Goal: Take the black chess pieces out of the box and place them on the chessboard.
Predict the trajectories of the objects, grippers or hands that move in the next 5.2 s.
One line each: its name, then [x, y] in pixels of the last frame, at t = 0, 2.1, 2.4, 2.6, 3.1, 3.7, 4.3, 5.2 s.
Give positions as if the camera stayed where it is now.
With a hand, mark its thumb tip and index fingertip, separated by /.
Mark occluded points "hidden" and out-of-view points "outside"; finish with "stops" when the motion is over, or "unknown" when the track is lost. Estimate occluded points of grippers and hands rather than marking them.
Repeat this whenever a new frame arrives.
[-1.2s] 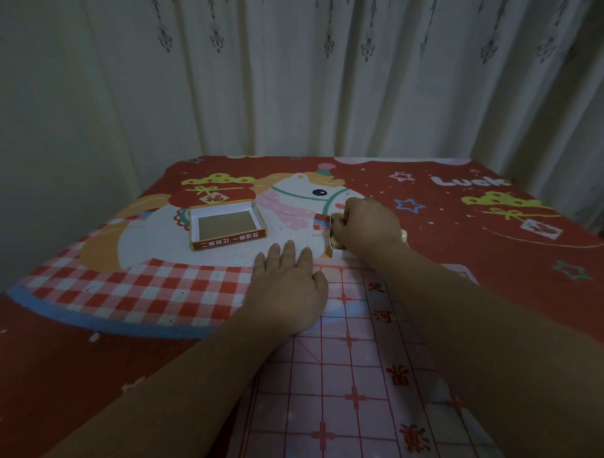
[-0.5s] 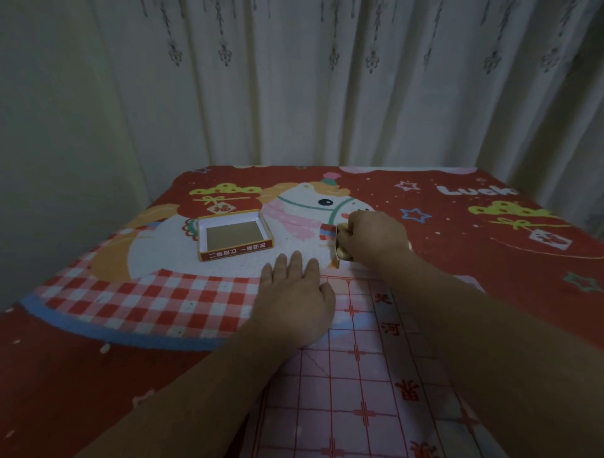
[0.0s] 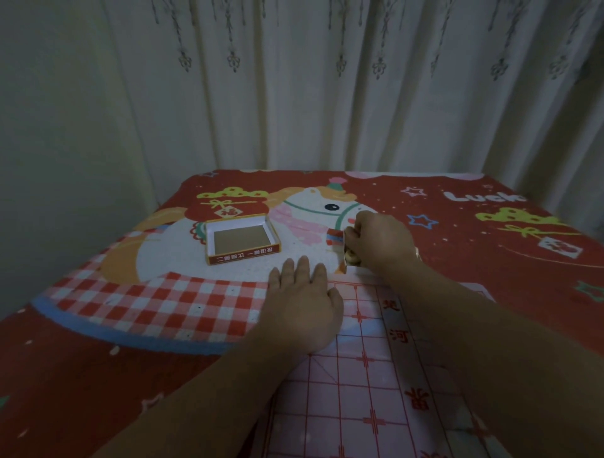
handful of wooden chess pieces: hidden hidden [316, 311] [342, 320] [416, 330] [416, 327] [398, 323] [403, 331]
black advisor chess piece: hidden hidden hidden [458, 329] [535, 349] [538, 353] stops
black chariot chess piece: hidden hidden hidden hidden hidden hidden [422, 344] [549, 309]
right hand: [354, 222]/[362, 233] [326, 347]/[346, 346] [336, 341]/[359, 347] [448, 317]/[453, 330] [520, 331]/[550, 349] [475, 319]/[477, 325] [420, 359]/[404, 340] [556, 303]/[557, 310]

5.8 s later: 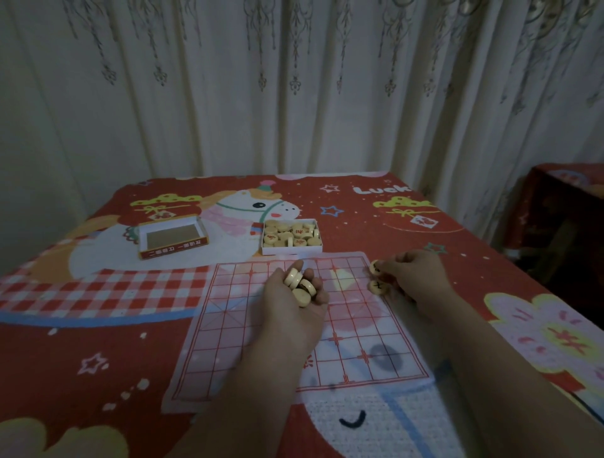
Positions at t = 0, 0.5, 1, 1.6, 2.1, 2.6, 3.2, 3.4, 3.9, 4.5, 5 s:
handful of wooden chess pieces: [299, 286] [301, 287] [299, 284] [295, 285] [293, 283] [296, 285] [298, 286] [299, 286] [316, 279] [322, 288] [210, 272]
black advisor chess piece: hidden hidden [309, 287] [313, 271] [307, 278] [376, 258] [391, 316] stops
red chariot chess piece: hidden hidden hidden hidden hidden hidden hidden hidden [316, 258] [319, 267] [287, 262]
left hand: [285, 270]/[308, 262] [286, 271]/[308, 263] [282, 262]/[308, 254] [283, 264]/[302, 252] [282, 259]/[302, 248] [285, 260]/[308, 256] [285, 262]/[310, 255] [285, 263]/[312, 257] [303, 249]/[327, 258] [301, 242]/[332, 261] [203, 256]/[211, 244]
right hand: [384, 266]/[385, 264] [369, 260]/[381, 269] [335, 251]/[335, 251] [318, 271]/[314, 273] [306, 281]/[298, 267] [373, 255]/[380, 264] [389, 313]/[389, 311] [379, 279]/[388, 282] [322, 254]/[312, 260] [323, 273]/[316, 261] [291, 263]/[291, 258]

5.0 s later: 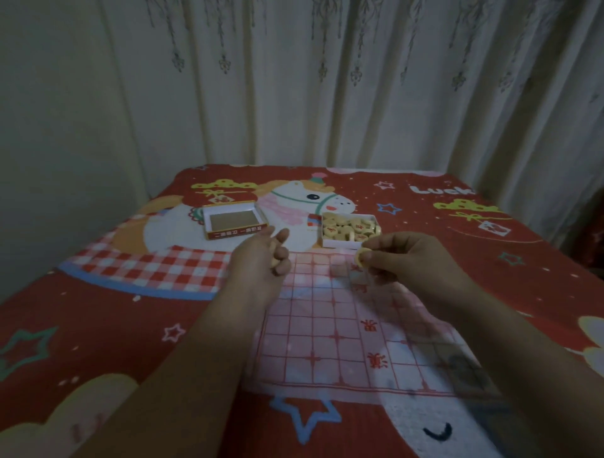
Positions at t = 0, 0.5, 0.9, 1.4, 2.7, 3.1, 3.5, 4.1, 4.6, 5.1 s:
handful of wooden chess pieces: [276, 259] [249, 256] [251, 256] [280, 253] hidden hidden hidden hidden hidden hidden
red chariot chess piece: [363, 257] [280, 250] stops
red soldier chess piece: hidden hidden hidden [289, 255] [359, 254] [331, 254] stops
black horse chess piece: hidden hidden hidden hidden [284, 260] [282, 264] [283, 262] [347, 251] [452, 268] [447, 275]
left hand: [271, 242]/[277, 231] [246, 238]/[253, 231] [245, 236]/[253, 229] [278, 235]/[284, 225] [289, 236]/[295, 233] [281, 240]/[290, 236] [282, 249]/[288, 234] [330, 251]/[337, 232] [328, 263]/[336, 250] [327, 265]/[336, 252]
right hand: [364, 258]/[364, 253] [283, 245]/[287, 250] [295, 233]/[294, 240] [287, 251]/[279, 250] [363, 257]/[362, 259] [342, 258]/[342, 257] [347, 242]/[342, 251] [350, 250]/[347, 254] [454, 267]/[455, 275] [453, 271]/[458, 280]

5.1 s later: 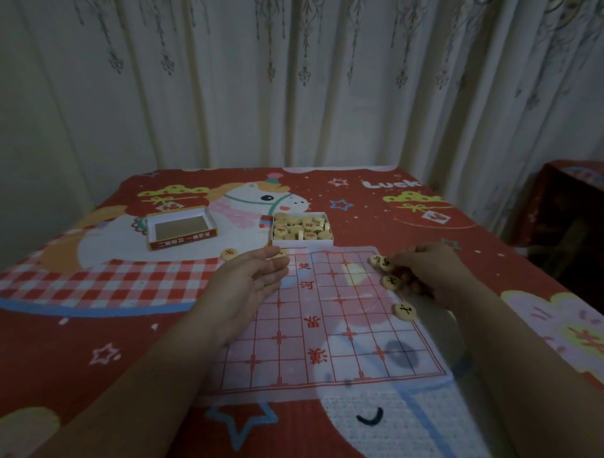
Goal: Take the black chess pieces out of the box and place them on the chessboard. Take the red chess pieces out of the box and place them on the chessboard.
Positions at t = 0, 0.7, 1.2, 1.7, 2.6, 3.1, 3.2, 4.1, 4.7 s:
black chariot chess piece: [377, 261] [381, 249] [392, 242] [390, 243] [377, 260] hidden hidden hidden hidden
left hand: [270, 266]/[280, 252] [269, 266]/[281, 253] [270, 266]/[280, 253] [269, 266]/[281, 252] [269, 267]/[280, 251] [195, 241]/[201, 234] [190, 241]/[194, 235] [193, 248]/[202, 232] [194, 245]/[203, 232]
right hand: [392, 261]/[397, 269] [387, 245]/[388, 244] [399, 241]/[397, 238] [395, 240]/[396, 244] [384, 254]/[392, 261] [272, 237]/[286, 212] [270, 239]/[281, 221] [281, 230]/[290, 229] [284, 217]/[292, 219]

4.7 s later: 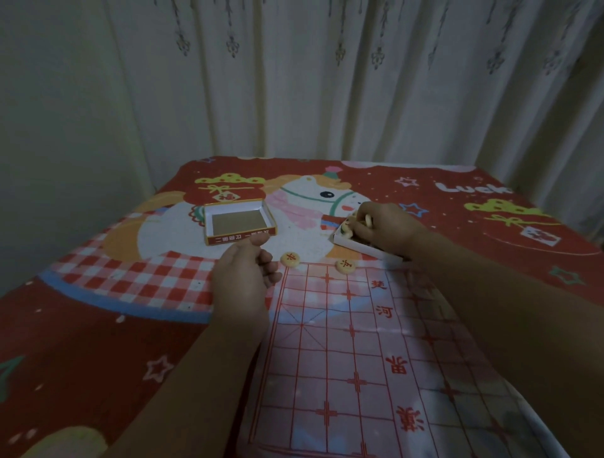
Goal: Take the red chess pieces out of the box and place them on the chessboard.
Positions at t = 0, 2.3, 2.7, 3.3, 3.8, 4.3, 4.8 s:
handful of wooden chess pieces: [359, 225] hidden hidden [257, 288] [208, 287] [223, 288] [292, 310]
red chariot chess piece: hidden hidden hidden [319, 294] [262, 419] [253, 428] [254, 429]
right hand: [353, 221]/[361, 223] [332, 309]/[316, 292] [331, 339]/[310, 318] [325, 305]/[319, 290] [258, 449]/[245, 432] [253, 444]/[244, 425] [321, 284]/[317, 286]

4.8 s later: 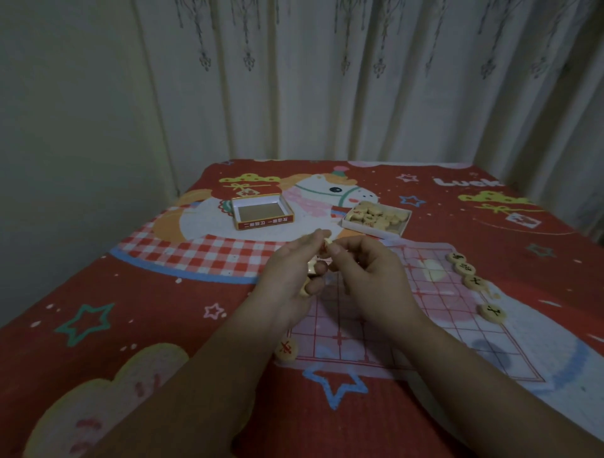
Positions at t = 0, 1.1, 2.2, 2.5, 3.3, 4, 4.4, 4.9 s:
handful of wooden chess pieces: [311, 270] [252, 260] [251, 261] [250, 261] [290, 261] [308, 267] [268, 263] [267, 263]
red elephant chess piece: [327, 247] [319, 286] [298, 310] stops
red-marked wooden chess piece: [280, 277] [280, 277] [280, 277] [276, 275] [299, 258] [325, 240] [339, 256] [302, 293]
left hand: [321, 236]/[331, 237] [259, 235]/[259, 233] [252, 241]/[255, 235] [251, 241]/[254, 234] [286, 224]/[305, 230] [320, 218]/[330, 224] [251, 221]/[280, 232] [251, 225]/[276, 235]
right hand: [334, 245]/[330, 248] [322, 280]/[326, 283] [281, 265]/[288, 258] [274, 274]/[275, 271] [353, 249]/[356, 254] [327, 237]/[322, 240] [340, 251]/[343, 256] [304, 285]/[307, 290]

